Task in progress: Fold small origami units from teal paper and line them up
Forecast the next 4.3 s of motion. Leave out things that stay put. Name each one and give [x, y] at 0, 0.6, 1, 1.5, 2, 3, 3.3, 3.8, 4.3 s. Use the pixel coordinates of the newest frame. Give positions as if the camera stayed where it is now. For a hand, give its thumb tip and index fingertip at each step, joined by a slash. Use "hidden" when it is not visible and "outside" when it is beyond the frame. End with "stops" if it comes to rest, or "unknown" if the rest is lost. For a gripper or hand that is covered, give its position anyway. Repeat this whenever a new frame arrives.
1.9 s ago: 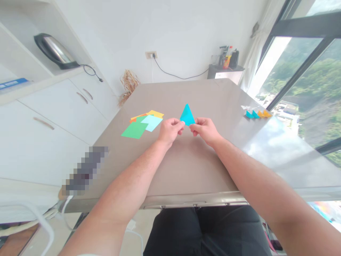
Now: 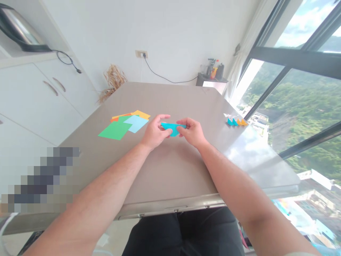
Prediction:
left hand: [173, 131]/[170, 118] [174, 130]/[171, 124] [174, 131]/[171, 127] [174, 133]/[171, 129] [175, 137]/[173, 132] [173, 134]/[172, 129] [172, 131]/[171, 127] [172, 128]/[171, 125] [175, 131]/[172, 128]
right hand: [178, 129]/[177, 124] [176, 130]/[174, 125] [177, 130]/[174, 127] [176, 132]/[175, 129] [178, 134]/[179, 133] [179, 134]/[179, 130] [179, 129]/[177, 128] [181, 128]/[177, 125] [179, 131]/[178, 129]

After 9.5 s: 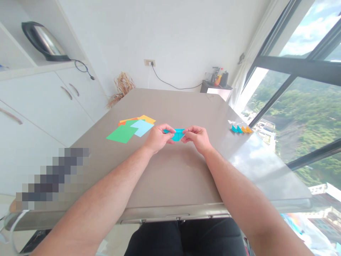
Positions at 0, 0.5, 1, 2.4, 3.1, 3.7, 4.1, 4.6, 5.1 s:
right hand: [185, 134]/[185, 134] [181, 133]/[182, 135] [180, 137]/[181, 137] [179, 136]/[183, 137] [178, 137]/[180, 138] [178, 138]/[180, 139] [179, 138]/[180, 139] [179, 136]/[183, 140] [181, 133]/[183, 138]

